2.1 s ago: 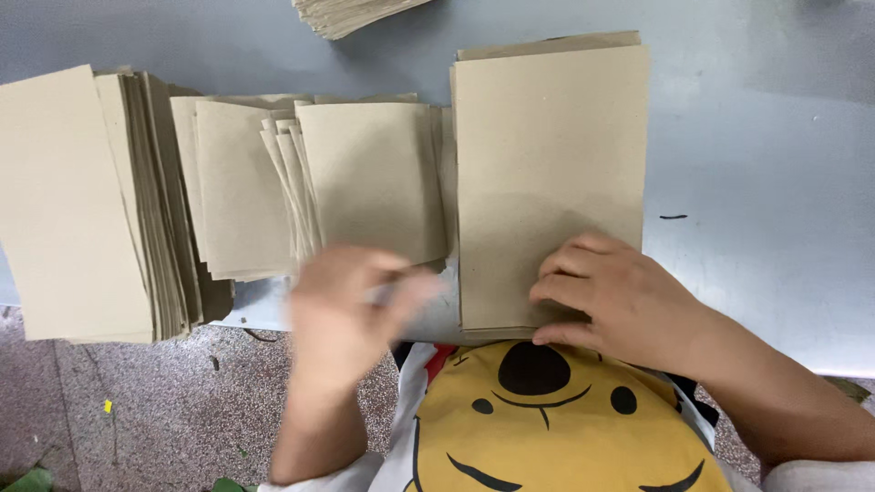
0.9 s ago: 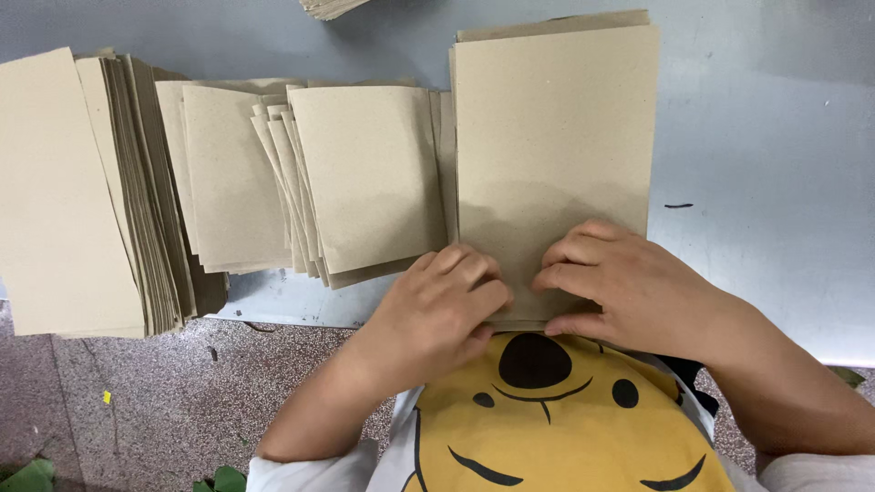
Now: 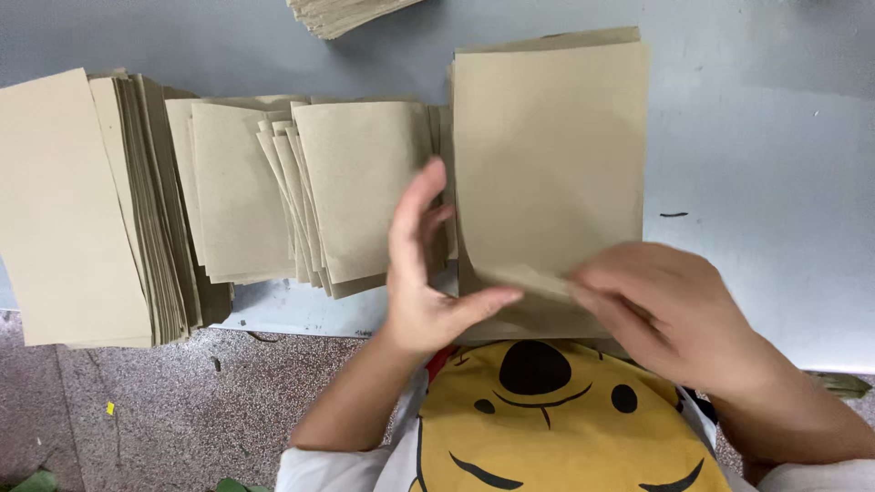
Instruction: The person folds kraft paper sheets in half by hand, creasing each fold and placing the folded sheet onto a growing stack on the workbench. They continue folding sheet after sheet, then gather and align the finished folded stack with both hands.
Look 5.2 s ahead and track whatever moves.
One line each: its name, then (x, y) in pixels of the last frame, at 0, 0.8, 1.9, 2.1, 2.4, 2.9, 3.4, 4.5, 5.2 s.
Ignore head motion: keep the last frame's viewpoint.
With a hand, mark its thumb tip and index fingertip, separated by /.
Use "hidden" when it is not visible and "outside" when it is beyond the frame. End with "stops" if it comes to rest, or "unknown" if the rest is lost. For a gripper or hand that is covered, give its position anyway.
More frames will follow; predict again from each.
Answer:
kraft paper sheet: (550, 175) (559, 253) (380, 182) stops
kraft paper sheet: hidden (540, 179) (540, 179) (540, 179) (540, 179) (536, 174) (574, 266) (562, 240) (567, 272)
left hand: (514, 285)/(463, 221) (509, 269)/(483, 238) (331, 231)/(296, 257) (455, 306)/(440, 267) (483, 331)/(490, 308) (507, 292)/(486, 238) (539, 292)/(553, 244) (513, 260)/(502, 230) (464, 304)/(465, 303)
right hand: (586, 293)/(579, 283) (625, 232)/(636, 215) (540, 338)/(540, 298) (549, 337)/(542, 293) (544, 337)/(533, 290) (569, 291)/(550, 271) (642, 253)/(682, 174) (636, 230)/(660, 192) (668, 190)/(677, 190)

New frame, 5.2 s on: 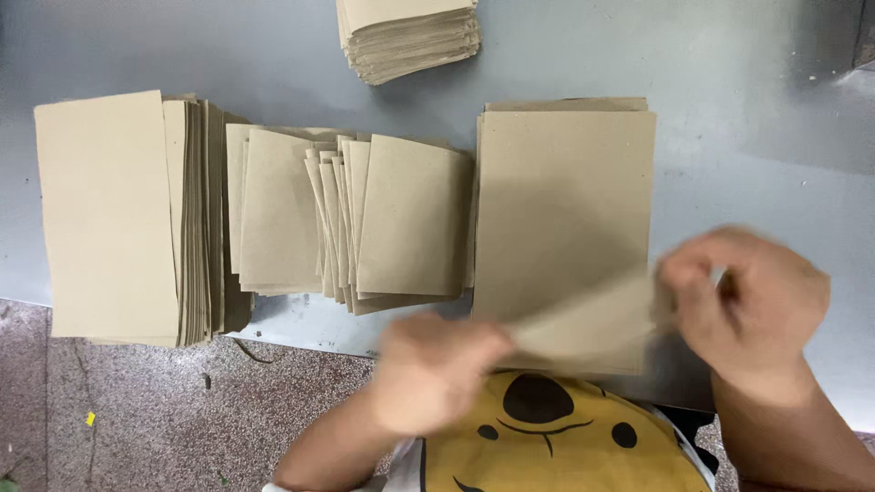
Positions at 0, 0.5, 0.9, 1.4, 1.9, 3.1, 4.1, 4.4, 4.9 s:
kraft paper sheet: (588, 321) (420, 218) (420, 218) (420, 218) (420, 218) (420, 218) hidden hidden hidden
kraft paper sheet: (565, 225) (565, 225) (565, 225) (573, 230) (553, 292) (546, 277) (418, 221) stops
left hand: (487, 343)/(486, 342) (386, 258)/(338, 229) (496, 365)/(502, 347) (498, 342)/(504, 326) (538, 308)/(539, 274) (436, 325)/(441, 326) (495, 380)/(506, 346) (497, 370)/(501, 345) (478, 345)/(470, 347)
right hand: (682, 253)/(690, 254) (571, 384)/(563, 327) (568, 388)/(558, 332) (570, 367)/(565, 335) (633, 306)/(651, 273) (660, 253)/(674, 248) (580, 390)/(558, 322) (578, 390)/(558, 325) (580, 397)/(555, 323)

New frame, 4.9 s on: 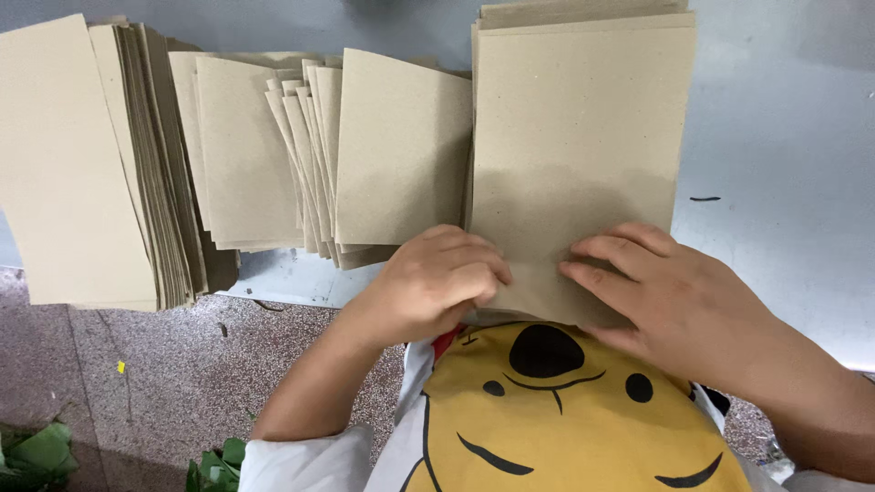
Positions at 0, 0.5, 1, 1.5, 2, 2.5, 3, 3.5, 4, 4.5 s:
kraft paper sheet: (580, 171) (579, 171) (579, 168) (579, 170) (577, 169) (563, 161) (564, 220) (581, 213) (573, 275) (401, 159)
left hand: (481, 293)/(472, 296) (489, 328)/(501, 306) (487, 323)/(498, 308) (486, 325)/(505, 296) (499, 321)/(491, 296) (519, 303)/(412, 168) (564, 259)/(522, 198) (531, 244)/(518, 197) (567, 293)/(547, 284) (329, 228)/(344, 232)
right hand: (593, 342)/(568, 265) (590, 333)/(572, 268) (594, 334)/(569, 264) (592, 332)/(567, 261) (587, 335)/(569, 266) (589, 293)/(586, 268) (636, 225)/(677, 134) (625, 230)/(634, 190) (575, 283)/(586, 250) (657, 233)/(682, 195)

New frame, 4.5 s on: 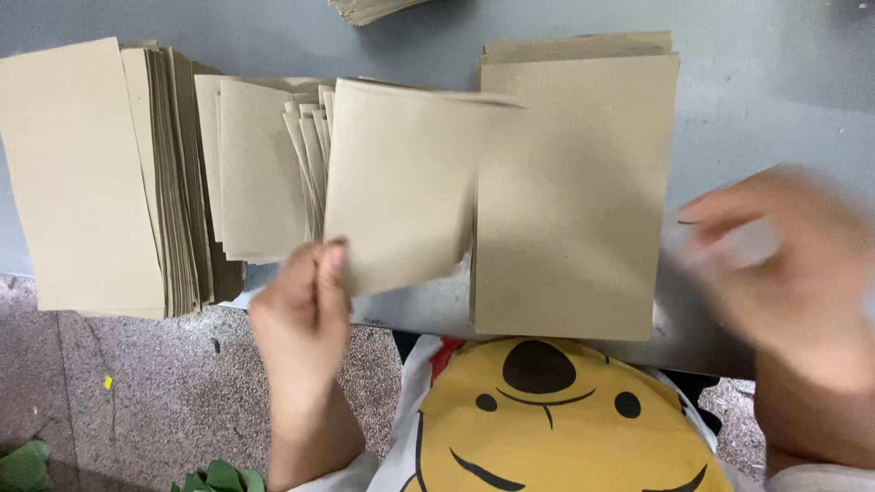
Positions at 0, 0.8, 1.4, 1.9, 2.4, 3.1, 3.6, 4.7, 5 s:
kraft paper sheet: (573, 198) (573, 198) (573, 198) (573, 192) (625, 295) (611, 308) (501, 183) (405, 172) (405, 172)
left hand: (336, 248)/(350, 253) (503, 341)/(503, 306) (502, 332)/(495, 317) (503, 321)/(495, 310) (575, 333)/(587, 270) (585, 323)/(572, 307) (370, 260)/(387, 246) (504, 330)/(498, 319) (532, 292)/(463, 187)
right hand: (650, 263)/(672, 227) (559, 352)/(545, 289) (564, 344)/(544, 292) (562, 342)/(549, 293) (673, 276)/(689, 231) (605, 309)/(626, 271) (638, 272)/(669, 244) (555, 337)/(554, 312) (605, 321)/(590, 298)

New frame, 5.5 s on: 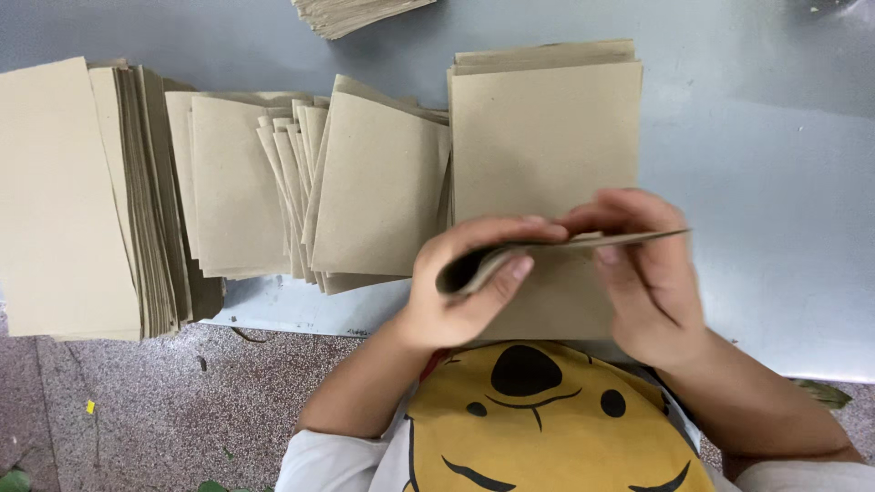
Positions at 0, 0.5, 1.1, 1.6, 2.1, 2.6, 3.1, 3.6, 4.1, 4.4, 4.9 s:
kraft paper sheet: (554, 253) (581, 294) (428, 198) (381, 203) stops
kraft paper sheet: (545, 171) (545, 171) (545, 171) (545, 171) (545, 171) (545, 171) (545, 171) (545, 171) (534, 190) (543, 269) (553, 264)
left hand: (521, 264)/(525, 234) (537, 311)/(519, 302) (340, 262)/(352, 275) (410, 276)/(382, 280) (472, 339)/(471, 330) (465, 343)/(468, 330) (471, 347)/(468, 333) (465, 345)/(464, 332) (503, 321)/(409, 207) (528, 292)/(520, 254) (505, 263)/(504, 254)
right hand: (603, 246)/(608, 196) (595, 284)/(621, 231) (616, 205)/(646, 183) (536, 349)/(537, 304) (540, 356)/(531, 300) (535, 351)/(527, 301) (537, 348)/(527, 301) (532, 353)/(521, 296) (574, 319)/(552, 296) (618, 252)/(677, 167) (621, 227)/(632, 180)

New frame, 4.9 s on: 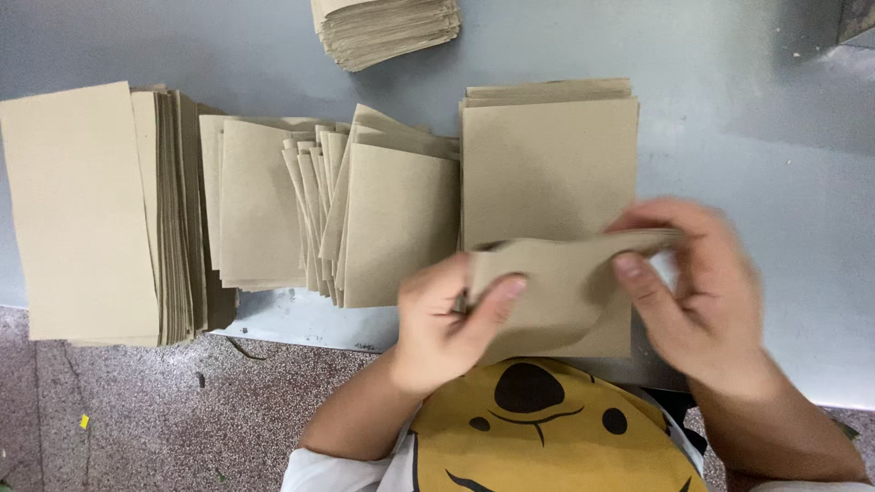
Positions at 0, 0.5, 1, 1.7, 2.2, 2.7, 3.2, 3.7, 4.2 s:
kraft paper sheet: (561, 290) (574, 307) (407, 219) hidden hidden hidden hidden hidden hidden
stack of folded kraft sheets: (328, 206) (328, 206) (328, 206) (360, 204) (319, 202) (333, 193) (332, 216) (317, 226) (560, 233)
left hand: (514, 287)/(514, 278) (502, 340)/(478, 350) (370, 258)/(322, 239) (375, 238)/(343, 169) (281, 219)/(229, 165) (300, 218)/(264, 186) (312, 236)/(279, 207) (300, 266)/(262, 212) (483, 266)/(412, 140)
right hand: (624, 257)/(635, 214) (629, 218)/(643, 224) (500, 323)/(471, 249) (437, 274)/(424, 215) (358, 207)/(352, 190) (367, 168)/(378, 146) (348, 198)/(363, 157) (345, 207)/(372, 130) (632, 203)/(628, 110)

